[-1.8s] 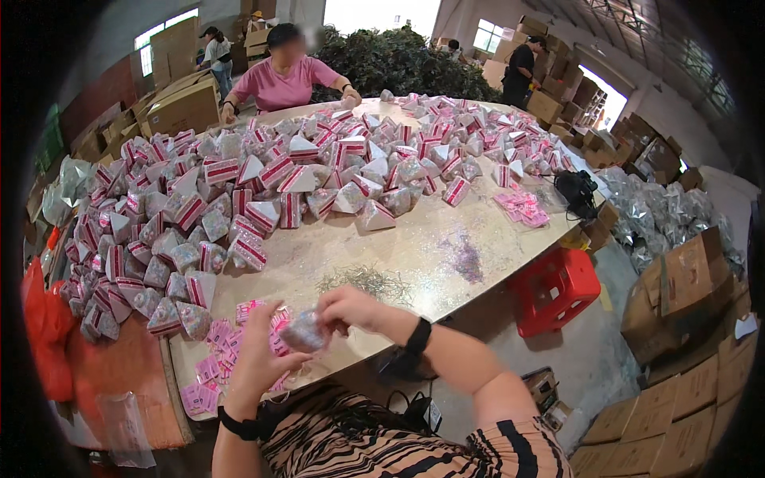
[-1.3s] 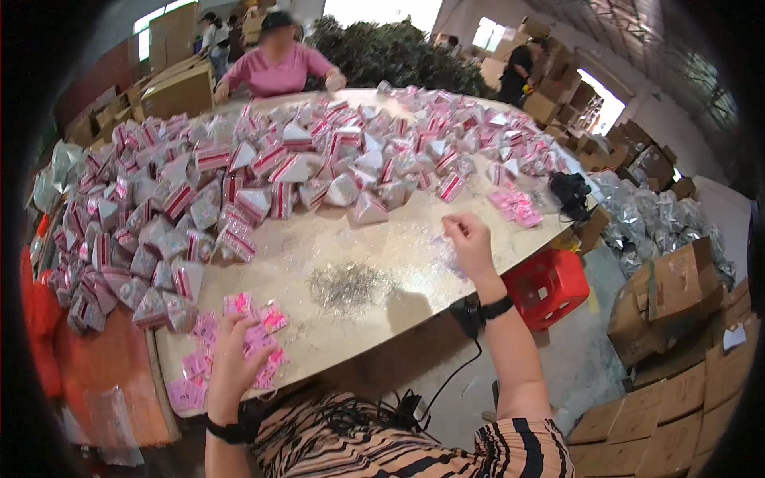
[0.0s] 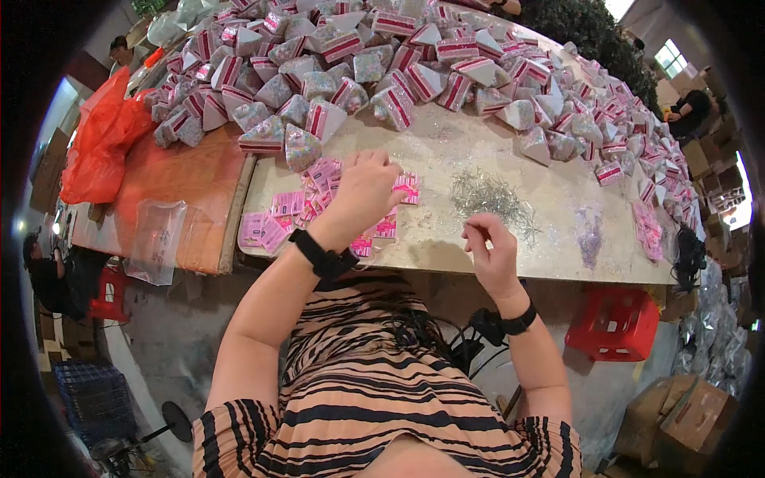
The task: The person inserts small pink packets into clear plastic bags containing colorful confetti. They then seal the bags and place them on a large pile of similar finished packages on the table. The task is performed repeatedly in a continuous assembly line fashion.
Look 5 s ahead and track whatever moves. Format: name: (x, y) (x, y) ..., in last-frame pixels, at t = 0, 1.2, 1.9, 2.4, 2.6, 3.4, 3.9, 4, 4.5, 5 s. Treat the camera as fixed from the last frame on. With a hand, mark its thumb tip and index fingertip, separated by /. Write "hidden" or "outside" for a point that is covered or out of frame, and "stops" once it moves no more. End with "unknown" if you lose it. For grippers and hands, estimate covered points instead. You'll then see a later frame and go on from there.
wrapped cake-slice ornament: (393, 108) (393, 108) (393, 108) (393, 108) (393, 108) (393, 108) (399, 117) (398, 113) (418, 127) (417, 139)
small pink tag: hidden (413, 183) (421, 179) (431, 211) (436, 220) (461, 189) (481, 191) (480, 187) (455, 149) (452, 162)
left hand: (401, 192)/(396, 173) (404, 170)/(401, 165) (419, 167)/(413, 165) (437, 197)/(441, 185) (436, 204)/(445, 186) (442, 210)/(442, 215) (391, 114)/(398, 106) (387, 111)/(394, 103) (405, 131)/(409, 131) (408, 143)/(411, 139)
right hand: (467, 230)/(467, 226) (424, 167)/(421, 166) (438, 163)/(434, 165) (454, 186)/(451, 189) (454, 198)/(453, 203) (453, 214)/(456, 213) (476, 208)/(480, 205) (479, 206)/(481, 202) (454, 160)/(458, 157) (445, 163)/(447, 160)

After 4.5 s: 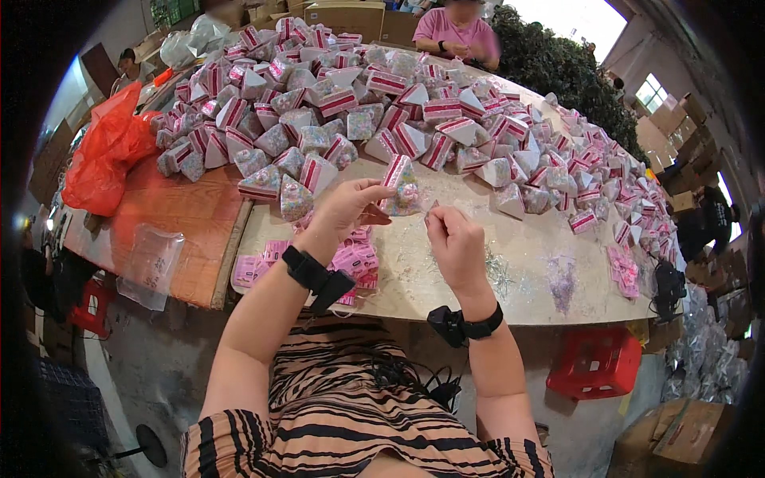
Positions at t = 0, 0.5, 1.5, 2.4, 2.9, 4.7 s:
wrapped cake-slice ornament: (400, 188) (399, 200) (397, 191) (402, 189) (399, 186) (611, 189)
small pink tag: (433, 209) (430, 221) (423, 244) (425, 241) (420, 237) hidden
left hand: (389, 190)/(393, 189) (391, 202)/(395, 197) (396, 208)/(391, 182) (397, 209)/(394, 173) (396, 207)/(391, 174) (347, 238)/(350, 237)
right hand: (432, 219)/(435, 216) (424, 222)/(425, 219) (425, 222)/(424, 227) (428, 220)/(430, 222) (430, 218)/(428, 220) (602, 201)/(589, 191)

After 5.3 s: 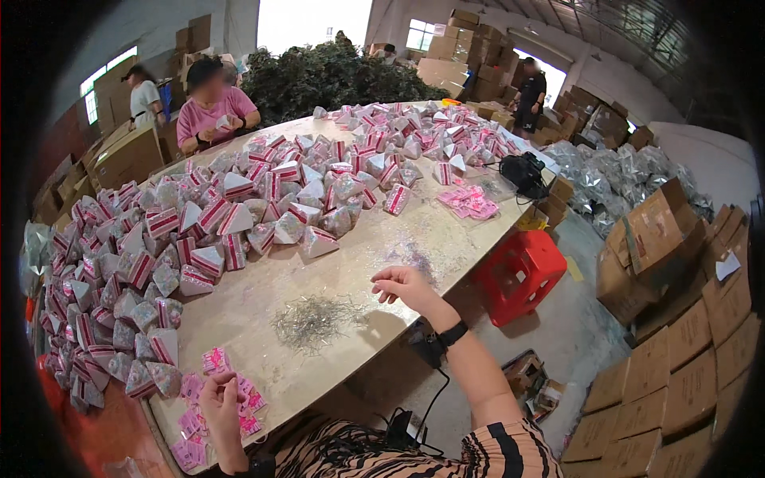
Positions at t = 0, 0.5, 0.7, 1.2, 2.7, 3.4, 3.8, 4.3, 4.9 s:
small pink tag: hidden hidden hidden hidden hidden (229, 397) (220, 365) (235, 389) hidden
left hand: (231, 381)/(231, 376) (248, 380)/(242, 374) (255, 391)/(246, 383) (260, 403)/(251, 393) (234, 384)/(229, 382) (202, 388)/(198, 386) (213, 370)/(210, 371) (227, 376)/(221, 361) (241, 371)/(234, 369)
right hand: (377, 282)/(372, 282) (439, 241)/(443, 227) (387, 279)/(384, 272) (329, 387)/(311, 355) (275, 364)/(276, 362) (221, 374)/(222, 371) (225, 353)/(224, 355) (236, 364)/(240, 369) (249, 366)/(256, 368)

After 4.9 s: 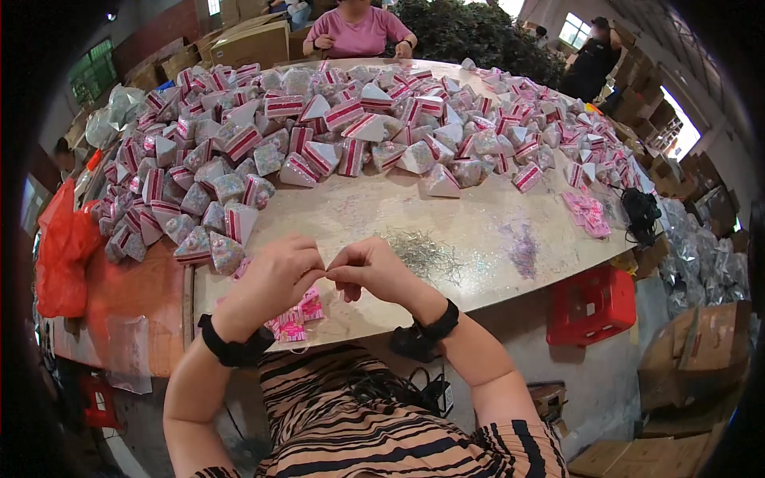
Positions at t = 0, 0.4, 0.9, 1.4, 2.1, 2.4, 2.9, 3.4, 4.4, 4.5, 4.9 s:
wrapped cake-slice ornament: (226, 253) (226, 253) (228, 255) (253, 211) (286, 229) (290, 232) (287, 236) (295, 234) (307, 244) (305, 262) (487, 185)
small pink tag: hidden hidden hidden hidden hidden hidden hidden hidden (319, 291) (323, 294) (485, 211)
left hand: (320, 276)/(314, 271) (335, 273)/(330, 276) (232, 256)/(235, 240) (230, 209)/(248, 206) (252, 217)/(290, 219) (257, 220)/(292, 220) (254, 218)/(288, 223) (265, 216)/(294, 225) (270, 235)/(305, 237) (268, 242)/(299, 243) (271, 258)/(284, 249)
right hand: (329, 274)/(335, 279) (344, 278)/(345, 275) (343, 270)/(343, 267) (323, 239)/(323, 238) (304, 243)/(306, 241) (305, 244)/(307, 242) (309, 248)/(312, 246) (318, 248)/(318, 245) (315, 268)/(320, 271) (323, 272)/(326, 275) (510, 192)/(505, 197)

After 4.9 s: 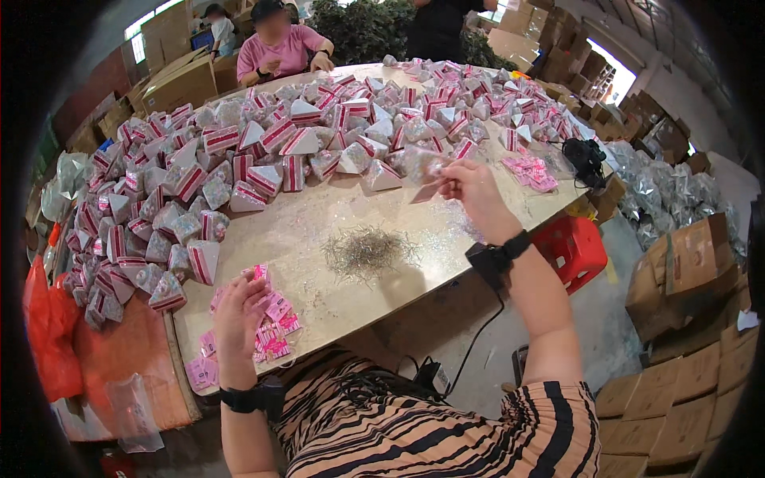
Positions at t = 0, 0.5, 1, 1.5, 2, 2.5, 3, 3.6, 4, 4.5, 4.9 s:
wrapped cake-slice ornament: (422, 166) (330, 298) (462, 103) hidden hidden hidden hidden hidden hidden hidden hidden
small pink tag: (427, 191) (351, 318) (460, 119) hidden hidden hidden hidden hidden hidden hidden hidden
small pink tag: hidden hidden hidden hidden hidden hidden (285, 322) (291, 305) (280, 274) (290, 294) (306, 314)
left hand: (240, 282)/(250, 272) (315, 289)/(320, 279) (285, 283)/(286, 271) (258, 310)/(255, 300) (273, 315)/(268, 304) (266, 326)/(259, 312) (269, 321)/(265, 309) (282, 285)/(285, 286) (276, 261)/(281, 260) (284, 282)/(280, 276) (286, 299)/(283, 281)
right hand: (446, 168)/(442, 174) (338, 299)/(346, 302) (479, 124)/(477, 122) (388, 300)/(383, 279) (390, 318)/(378, 301) (339, 317)/(342, 315) (304, 314)/(303, 312) (295, 289)/(292, 286) (291, 265)/(291, 256) (300, 261)/(302, 265) (303, 280)/(306, 287)

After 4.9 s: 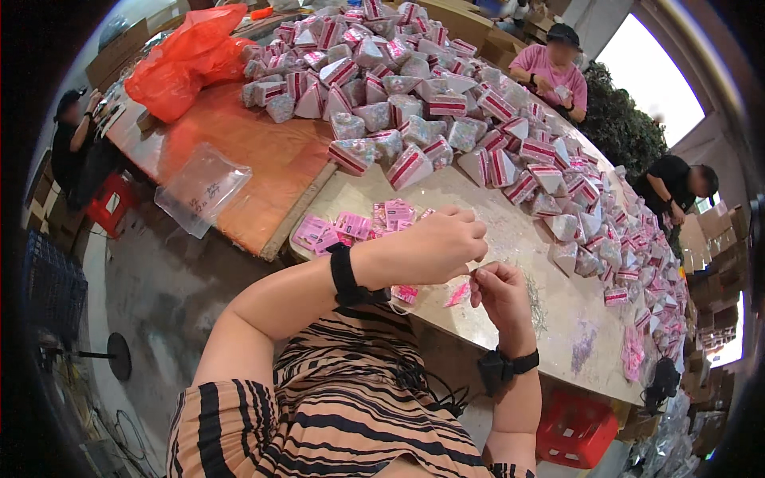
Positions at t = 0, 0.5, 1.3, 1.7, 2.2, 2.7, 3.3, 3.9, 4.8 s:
wrapped cake-slice ornament: (409, 167) (409, 167) (410, 170) (472, 211) (478, 226) (478, 231) (480, 228) (482, 228) (479, 246)
small pink tag: (458, 294) (463, 279) (493, 284) (491, 269) hidden hidden (485, 277) hidden hidden
left hand: (460, 270)/(473, 257) (463, 265)/(460, 263) (411, 161)/(408, 144) (459, 220)/(474, 185) (457, 231)/(460, 230) (455, 246)/(464, 236) (455, 246)/(462, 243) (456, 248)/(462, 246) (459, 256)/(466, 235)
right hand: (480, 271)/(476, 277) (472, 269)/(469, 269) (500, 272)/(503, 269) (503, 253)/(501, 251) (496, 252)/(497, 250) (489, 253)/(491, 252) (492, 257)/(492, 254) (493, 258)/(494, 258) (496, 264)/(496, 263)

